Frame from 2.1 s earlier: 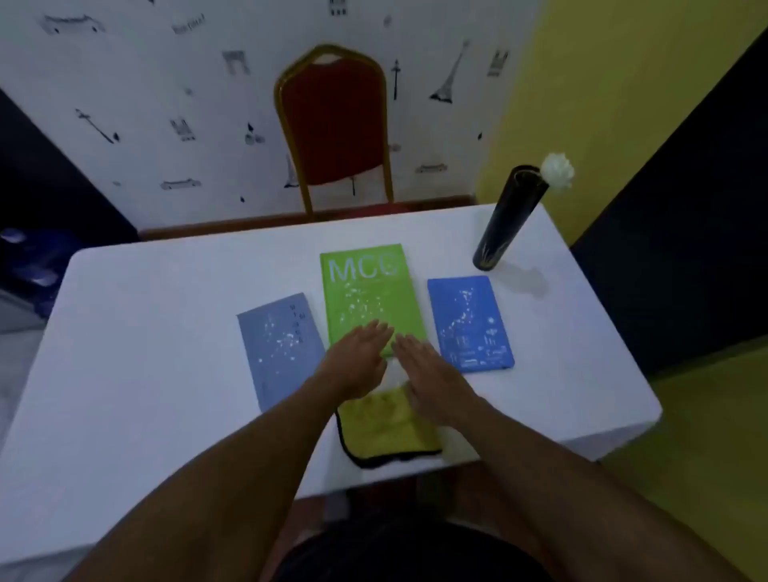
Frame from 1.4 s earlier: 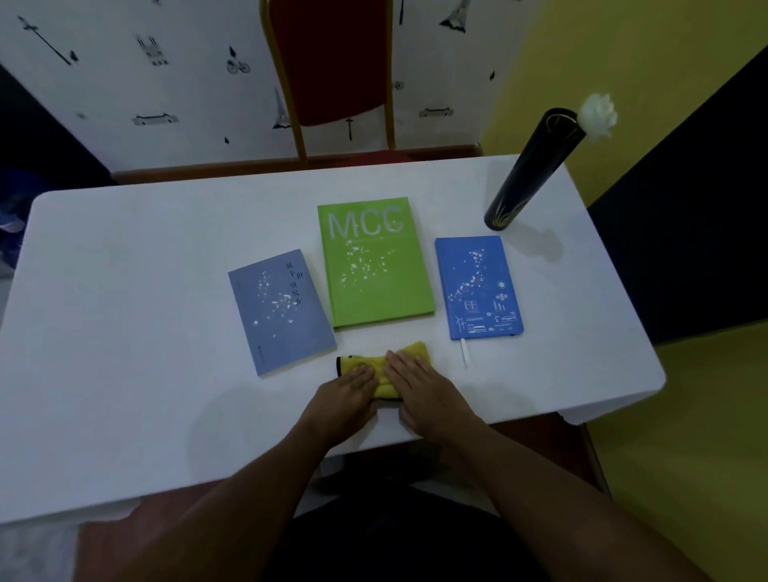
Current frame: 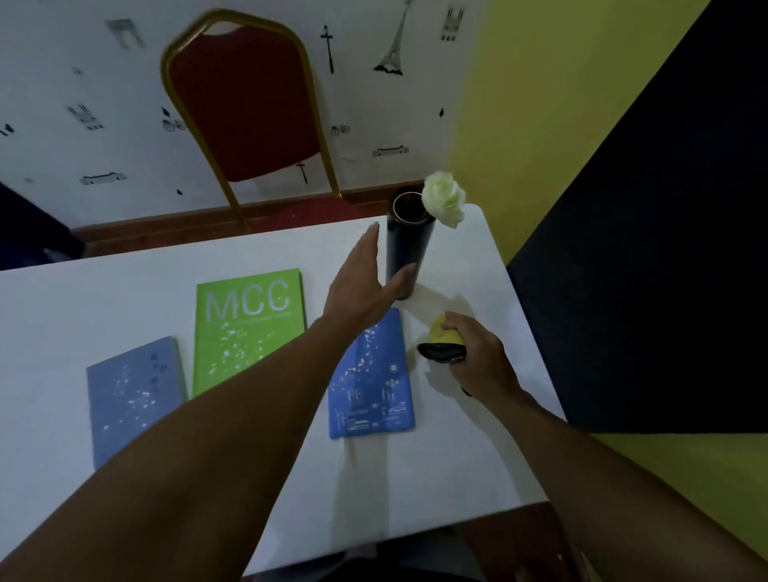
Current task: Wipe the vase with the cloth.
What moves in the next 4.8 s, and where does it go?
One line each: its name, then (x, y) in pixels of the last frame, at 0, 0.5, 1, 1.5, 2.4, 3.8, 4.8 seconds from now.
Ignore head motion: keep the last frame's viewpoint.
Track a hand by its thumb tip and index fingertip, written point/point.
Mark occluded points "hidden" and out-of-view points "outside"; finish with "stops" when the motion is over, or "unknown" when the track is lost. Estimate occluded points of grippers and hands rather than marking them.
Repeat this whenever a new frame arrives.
yellow cloth: (442, 338) (453, 269) (409, 300) (422, 288) (425, 316) (439, 250) (455, 307)
black vase with white flower: (408, 242) (399, 239) (390, 240) (411, 248) (406, 261) (409, 249) (413, 248)
left hand: (411, 263)/(373, 222) (418, 218)/(392, 186) (393, 200)/(379, 193) (420, 215)/(410, 204) (408, 213)/(408, 205) (419, 196)/(413, 180) (427, 201)/(411, 183)
right hand: (453, 355)/(448, 322) (469, 291)/(464, 248) (410, 326)/(417, 270) (405, 304)/(429, 261) (412, 327)/(440, 282) (437, 262)/(448, 219) (447, 313)/(451, 279)

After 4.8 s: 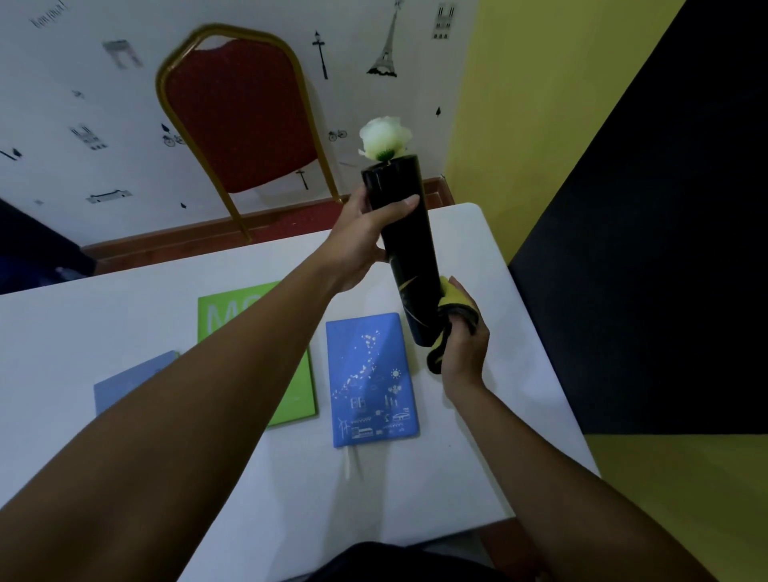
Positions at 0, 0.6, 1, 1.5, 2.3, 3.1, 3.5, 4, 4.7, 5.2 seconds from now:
yellow cloth: (454, 310) (453, 208) (456, 308) (448, 266) (462, 239) (445, 309) (462, 227) (459, 279) (495, 307) (520, 332)
black vase with white flower: (408, 252) (418, 283) (410, 256) (415, 271) (419, 281) (419, 243) (418, 275) (422, 278) (467, 248) (504, 246)
left hand: (417, 205)/(401, 187) (425, 232)/(419, 220) (403, 205)/(403, 195) (449, 210)/(426, 201) (428, 229)/(421, 207) (440, 190)/(398, 172) (430, 222)/(425, 208) (435, 225)/(430, 206) (489, 225)/(463, 191) (519, 268)/(501, 219)
right hand: (445, 317)/(448, 282) (448, 223)/(457, 174) (448, 308)/(439, 292) (440, 280)/(452, 238) (457, 250)/(468, 211) (439, 325)/(451, 277) (454, 239)/(461, 208) (454, 279)/(442, 270) (487, 310)/(488, 295) (518, 355)/(523, 318)

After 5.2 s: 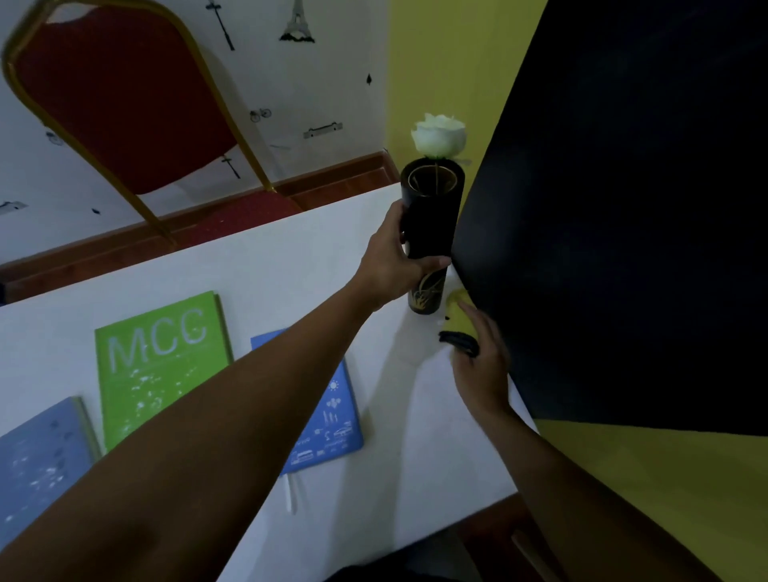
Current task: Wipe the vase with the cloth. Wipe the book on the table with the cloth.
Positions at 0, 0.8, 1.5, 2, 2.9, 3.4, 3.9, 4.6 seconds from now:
yellow cloth: (460, 324) (446, 346) (412, 359) (300, 350) (306, 426) (288, 430) (297, 443) (294, 425)
black vase with white flower: (430, 235) (462, 239) stops
left hand: (445, 261)/(422, 206) (466, 274)/(448, 221) (302, 386)/(298, 365) (279, 488)/(276, 450) (275, 477)/(274, 454) stops
right hand: (460, 349)/(460, 309) (436, 383)/(431, 334) (418, 385)/(405, 352) (280, 389)/(285, 336) (298, 471)/(293, 441) (292, 465)/(271, 423) (298, 482)/(272, 451) (292, 464)/(266, 426)

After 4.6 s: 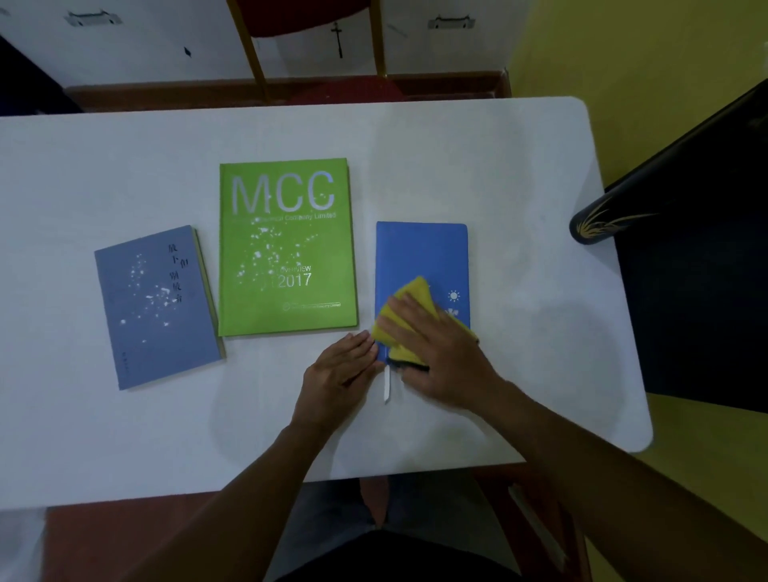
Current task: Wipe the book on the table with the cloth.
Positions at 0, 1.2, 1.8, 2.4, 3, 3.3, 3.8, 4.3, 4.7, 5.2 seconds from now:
yellow cloth: (413, 320) (409, 294) (403, 273) (331, 253) (267, 271) (289, 174) (318, 254) (307, 300) (283, 174) (295, 188)
left hand: (378, 366)/(373, 347) (379, 363)/(373, 345) (368, 363)/(370, 346) (267, 365)/(248, 327) (261, 362)/(250, 330) (259, 364)/(247, 332) (257, 363)/(247, 335) (255, 363)/(235, 321) stops
right hand: (401, 357)/(384, 313) (403, 328)/(380, 294) (383, 309)/(375, 266) (310, 271)/(320, 234) (265, 315)/(234, 268) (266, 198)/(268, 155) (319, 290)/(296, 253) (307, 341)/(273, 304) (261, 202)/(253, 154) (284, 221)/(278, 180)

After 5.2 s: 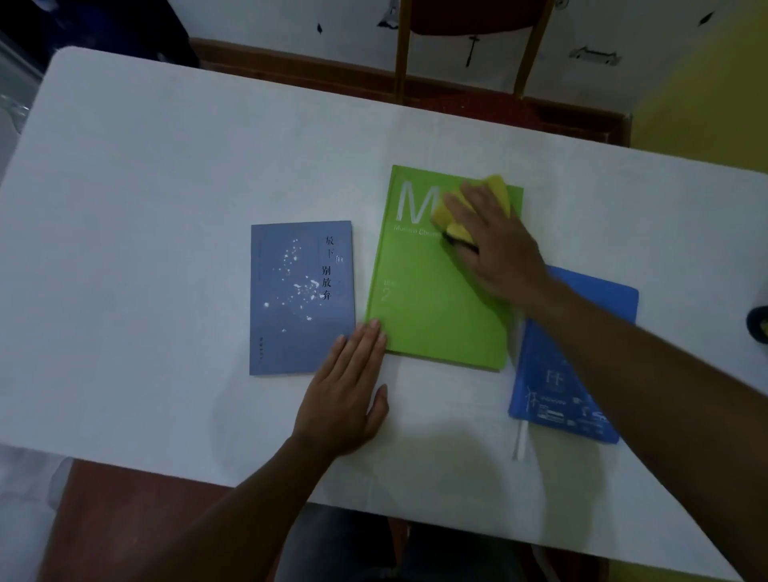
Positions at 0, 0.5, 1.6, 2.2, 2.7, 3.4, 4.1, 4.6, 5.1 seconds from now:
yellow cloth: (472, 210) (423, 325) (315, 252) (319, 312) (314, 328) (307, 297) (318, 263) (362, 376) (420, 408)
left hand: (382, 384)/(377, 333) (375, 382)/(369, 332) (265, 369)/(243, 337) (268, 372)/(244, 339) (270, 374)/(245, 337) (264, 374)/(245, 336) (266, 375)/(249, 336) (264, 360)/(251, 333) (302, 337)/(250, 288)
right hand: (451, 242)/(451, 197) (389, 357)/(389, 312) (312, 293)/(290, 251) (316, 357)/(297, 326) (314, 377)/(286, 347) (298, 340)/(278, 306) (307, 304)/(289, 269) (346, 415)/(327, 381) (404, 459)/(387, 400)

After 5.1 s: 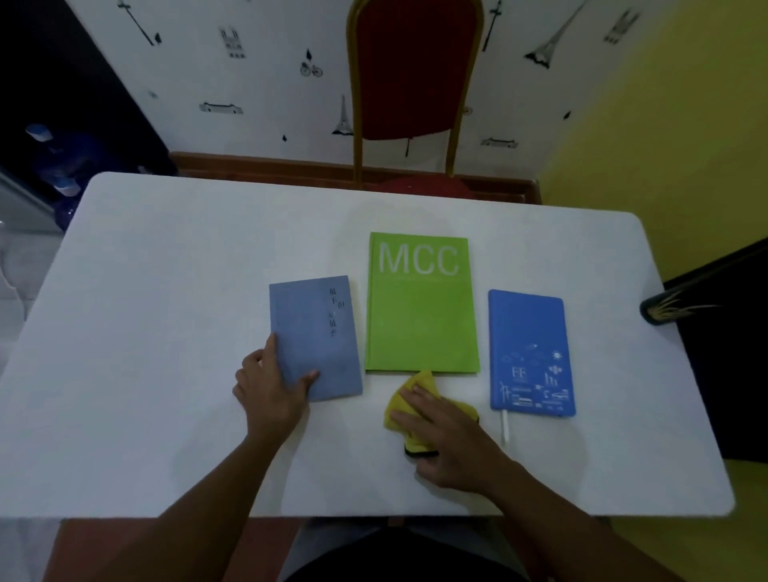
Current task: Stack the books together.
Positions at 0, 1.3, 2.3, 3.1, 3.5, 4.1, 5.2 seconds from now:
yellow cloth: (422, 410) (434, 436) stops
bright blue notebook: (530, 352) (536, 352) (473, 328) (421, 309) (419, 307) (420, 306) hidden
gray-blue paperback book: (314, 337) (307, 336) (307, 336) (307, 336) (307, 336) (311, 332) (414, 303)
left hand: (317, 371)/(270, 338) (505, 391)/(505, 362) (448, 338)/(438, 312) (389, 329)/(377, 303) (368, 332)/(361, 311) (300, 346)/(281, 334) (380, 296)/(374, 282)
right hand: (416, 457)/(395, 410) (545, 383)/(568, 353) (506, 334)/(507, 314) (448, 324)/(449, 306) (442, 318)/(451, 289) (306, 368)/(338, 328) (438, 308)/(460, 281)

